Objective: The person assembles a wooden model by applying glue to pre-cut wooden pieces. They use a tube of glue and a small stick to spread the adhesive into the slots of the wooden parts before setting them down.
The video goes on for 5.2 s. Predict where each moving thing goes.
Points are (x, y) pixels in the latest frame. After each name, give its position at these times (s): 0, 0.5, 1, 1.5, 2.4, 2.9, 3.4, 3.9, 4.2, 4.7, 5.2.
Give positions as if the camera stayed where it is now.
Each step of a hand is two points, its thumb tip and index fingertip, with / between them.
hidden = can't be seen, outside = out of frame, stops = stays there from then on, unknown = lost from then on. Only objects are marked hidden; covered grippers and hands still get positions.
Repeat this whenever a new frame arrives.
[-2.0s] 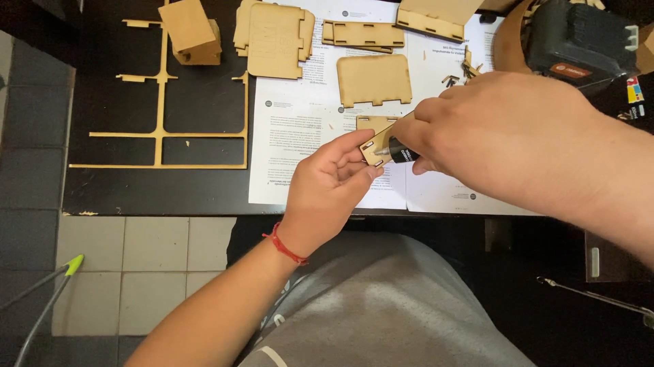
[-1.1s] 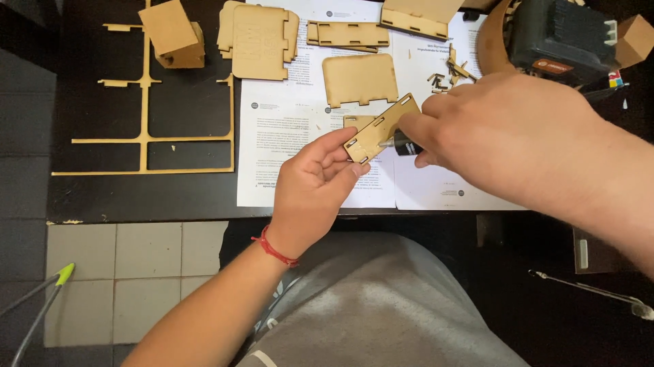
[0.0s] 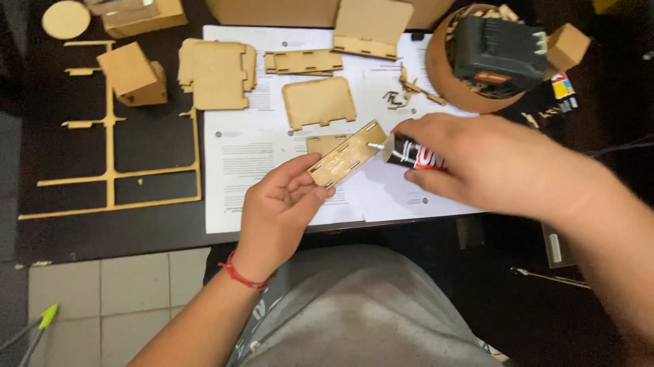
Unipox glue tube: (424, 156) (398, 169) (409, 149) (507, 139) (443, 131) (467, 127) stops
thin wooden stick: hidden hidden hidden (459, 161) (459, 161) (451, 155) (381, 162) (363, 175) (354, 182) (355, 175) (367, 174)
right hand: (413, 181)/(398, 135) (388, 186)/(398, 153) (401, 163)/(405, 113) (515, 158)/(493, 117) (452, 148)/(441, 115) (470, 165)/(467, 158) (395, 178)/(388, 171) (380, 187)/(374, 181) (372, 196)/(367, 191) (377, 187)/(371, 184) (380, 182)/(372, 186)

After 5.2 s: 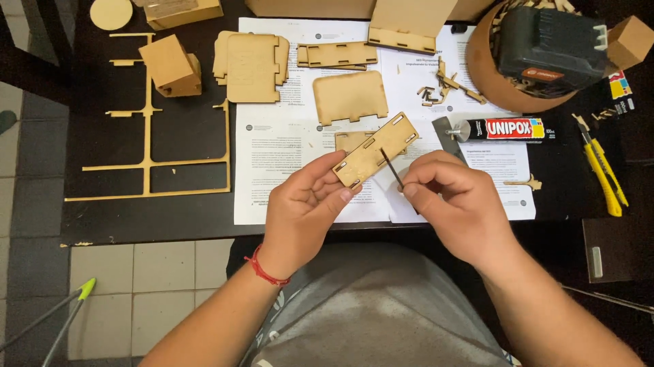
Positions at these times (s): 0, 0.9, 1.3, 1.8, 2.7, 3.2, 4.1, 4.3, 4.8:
thin wooden stick: (396, 176) (376, 195) (369, 194) (369, 185) (368, 183) (369, 184) (362, 179) stops
left hand: (350, 193)/(343, 153) (349, 192)/(337, 154) (348, 192)/(338, 154) (344, 198)/(337, 158) (345, 196)/(331, 151) (344, 193)/(325, 144) (345, 190)/(319, 139) stops
right hand: (410, 184)/(401, 189) (388, 195)/(391, 202) (381, 190)/(385, 198) (388, 186)/(394, 195) (383, 186)/(398, 199) (384, 184)/(404, 197) (376, 179)/(397, 203) (381, 180)/(400, 207) (382, 180)/(403, 205)

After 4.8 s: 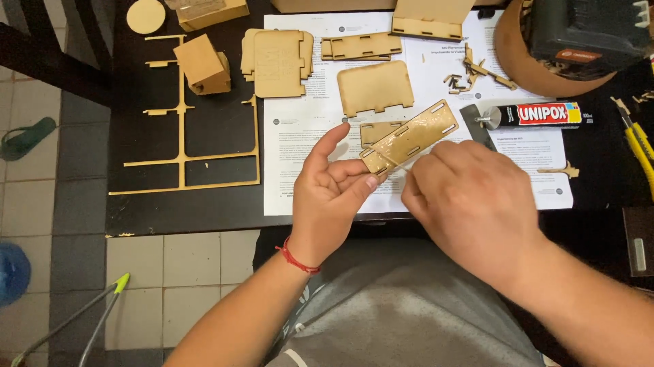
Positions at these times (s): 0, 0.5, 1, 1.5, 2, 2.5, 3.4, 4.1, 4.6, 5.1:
narrow slotted wooden panel: (409, 138) (408, 139) (407, 139) (406, 138) (405, 139) (405, 142) (403, 144) (398, 147) (401, 144) (395, 145)
thin wooden stick: (394, 164) (385, 174) (396, 173) (393, 177) (393, 179) (395, 184) (421, 186) (487, 141) (453, 156) (419, 171)
left hand: (375, 180)/(348, 128) (375, 179)/(350, 130) (373, 179)/(351, 134) (371, 181)/(361, 143) (373, 184)/(364, 145) (374, 184)/(364, 148) (376, 189)/(364, 156) (363, 190)/(349, 158) (370, 192)/(357, 160) (366, 189)/(352, 156)
right hand: (413, 167)/(435, 192) (407, 174)/(428, 199) (415, 172)/(444, 196) (410, 175)/(437, 198) (411, 180)/(438, 199) (414, 188)/(437, 201) (422, 186)/(444, 193) (498, 145)/(506, 152) (422, 179)/(442, 197) (430, 176)/(454, 197)

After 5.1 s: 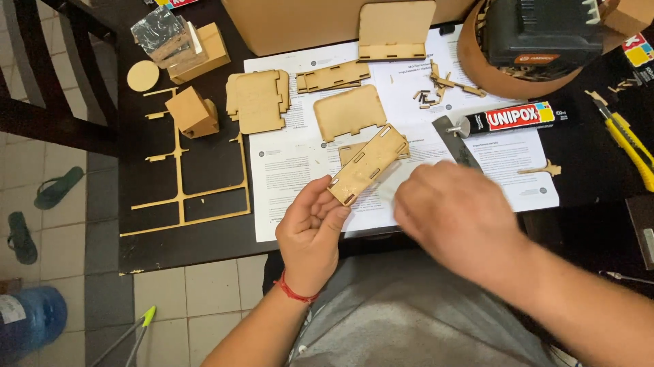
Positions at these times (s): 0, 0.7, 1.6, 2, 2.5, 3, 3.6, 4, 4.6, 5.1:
thin wooden stick: (386, 189) (391, 190) (391, 189) (391, 190) (390, 198) (386, 204) (384, 207) (388, 207) (380, 219) (383, 222)
right hand: (397, 192)/(421, 210) (409, 198)/(415, 204) (405, 207)/(412, 215) (411, 204)/(420, 214) (409, 210)/(419, 222) (407, 216)/(414, 227) (393, 219)/(409, 232) (393, 212)/(401, 225) (385, 221)/(397, 238) (397, 233)/(407, 246)

